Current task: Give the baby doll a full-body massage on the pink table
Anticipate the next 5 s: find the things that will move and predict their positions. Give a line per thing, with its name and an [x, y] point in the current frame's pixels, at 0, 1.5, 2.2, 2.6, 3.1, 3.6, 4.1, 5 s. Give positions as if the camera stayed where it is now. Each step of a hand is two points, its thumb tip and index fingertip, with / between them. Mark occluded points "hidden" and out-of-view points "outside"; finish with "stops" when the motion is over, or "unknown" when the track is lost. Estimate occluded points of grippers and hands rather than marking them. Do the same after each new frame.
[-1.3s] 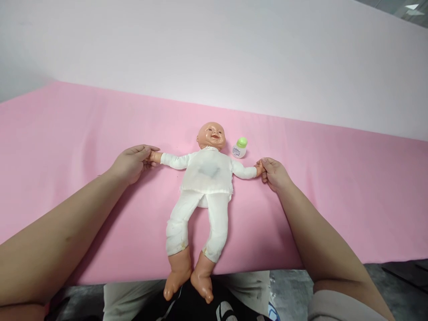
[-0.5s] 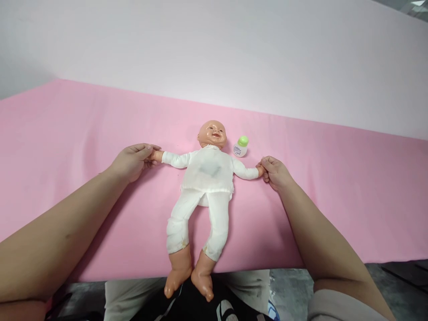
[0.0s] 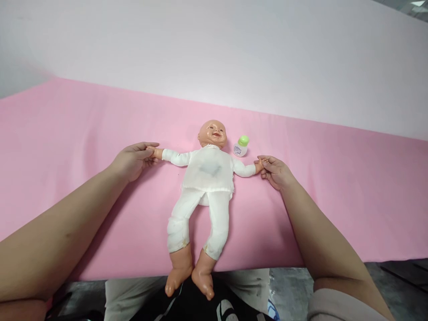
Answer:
left hand: [157, 151]/[158, 146] [159, 149]/[160, 148] [159, 154]/[158, 145] [171, 158]/[169, 152] [188, 169]/[189, 157] [196, 181]/[207, 170] [163, 146]/[161, 147] [192, 180]/[201, 171]
right hand: [260, 162]/[260, 159] [258, 161]/[264, 163] [258, 166]/[261, 157] [250, 170]/[253, 159] [251, 166]/[261, 150] [230, 182]/[217, 176] [256, 157]/[260, 151] [229, 183]/[217, 178]

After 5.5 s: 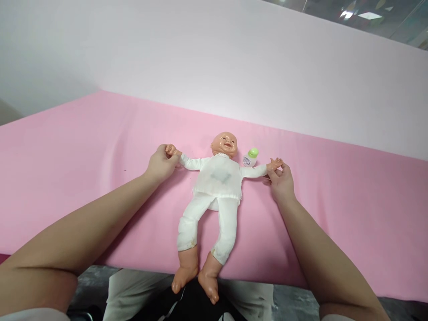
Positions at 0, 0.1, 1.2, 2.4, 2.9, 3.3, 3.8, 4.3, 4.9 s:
left hand: [180, 158]/[176, 151] [179, 157]/[174, 153] [202, 178]/[207, 169] [200, 178]/[210, 171] [192, 161]/[191, 157] [185, 156]/[182, 154] [203, 179]/[208, 171] [203, 176]/[205, 167] [203, 174]/[204, 167]
right hand: [266, 167]/[274, 160] [265, 167]/[273, 162] [240, 186]/[236, 174] [241, 188]/[234, 180] [260, 170]/[266, 162] [262, 170]/[271, 167] [239, 189]/[237, 179] [246, 180]/[249, 169] [248, 190]/[239, 181]

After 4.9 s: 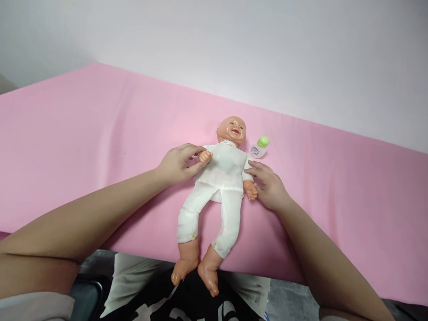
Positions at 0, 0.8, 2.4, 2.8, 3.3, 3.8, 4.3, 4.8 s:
baby doll in white outfit: [223, 174] [223, 174] [223, 175] [223, 175] [223, 175] [223, 176] [224, 175] [231, 177]
left hand: [207, 162]/[207, 155] [194, 143]/[192, 145] [191, 142]/[186, 138] [191, 143]/[187, 137] [205, 170]/[215, 164] [197, 152]/[196, 144] [179, 140]/[176, 132] [205, 187]/[220, 182]
right hand: [255, 183]/[245, 172] [264, 164]/[272, 152] unknown

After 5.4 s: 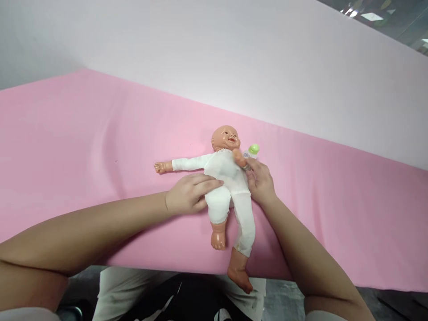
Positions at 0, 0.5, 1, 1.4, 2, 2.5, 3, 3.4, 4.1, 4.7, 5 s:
left hand: [213, 196]/[225, 184] [210, 179]/[214, 168] [216, 201]/[228, 193] [220, 230]/[228, 229] [209, 180]/[219, 174] [220, 214]/[230, 208] [220, 221]/[231, 215] [208, 180]/[216, 174] [214, 205]/[224, 196] [214, 198]/[225, 192] [210, 183]/[217, 177]
right hand: [250, 172]/[247, 160] [242, 174]/[246, 162] [268, 161]/[274, 155] [266, 162]/[273, 161] [244, 174]/[239, 163] [266, 162]/[272, 154] [267, 163]/[268, 158] [236, 190]/[232, 170] [257, 169]/[264, 155] [260, 168]/[263, 157] [240, 182]/[235, 173]

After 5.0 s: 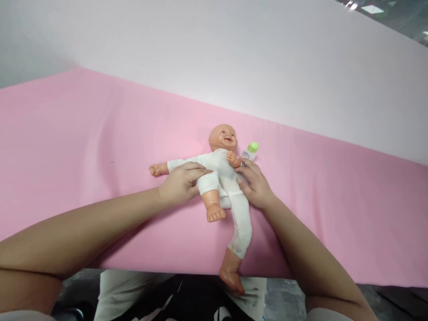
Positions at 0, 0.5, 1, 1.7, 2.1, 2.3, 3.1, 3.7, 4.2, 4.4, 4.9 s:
left hand: [206, 181]/[214, 176] [205, 182]/[213, 176] [211, 214]/[225, 210] [205, 179]/[201, 182] [202, 178]/[205, 181] [201, 179]/[205, 181] [212, 210]/[218, 209] [203, 178]/[210, 178] [215, 217]/[224, 210] [214, 218]/[223, 211] [204, 181]/[210, 178]
right hand: [237, 180]/[233, 172] [239, 177]/[242, 159] [260, 165]/[266, 156] [237, 181]/[233, 170] [235, 175]/[229, 163] [235, 168]/[232, 160] [270, 156]/[279, 152] [236, 168]/[230, 162] [271, 157]/[278, 152] [268, 162]/[273, 159] [242, 164]/[239, 155]

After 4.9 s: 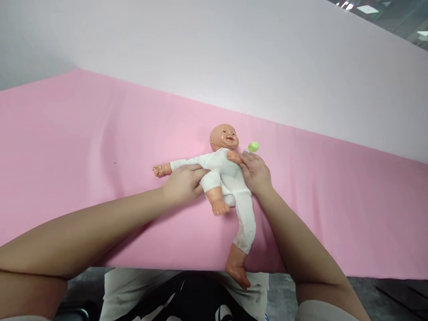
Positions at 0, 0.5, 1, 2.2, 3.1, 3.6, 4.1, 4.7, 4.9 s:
baby doll in white outfit: [227, 179] [228, 180] [227, 181] [217, 173] stops
left hand: [205, 181]/[211, 178] [204, 183]/[209, 182] [216, 218]/[209, 219] [207, 164]/[192, 144] [206, 172]/[214, 166] [201, 162]/[198, 144] [187, 149]/[166, 121] [207, 171]/[216, 156] [208, 167]/[215, 155]
right hand: [242, 164]/[240, 155] [254, 159]/[259, 149] [265, 160]/[270, 157] [216, 223]/[205, 220] [220, 197]/[223, 170] [213, 260]/[212, 224] [207, 285]/[211, 248] [222, 194]/[221, 176] [220, 195]/[219, 177]

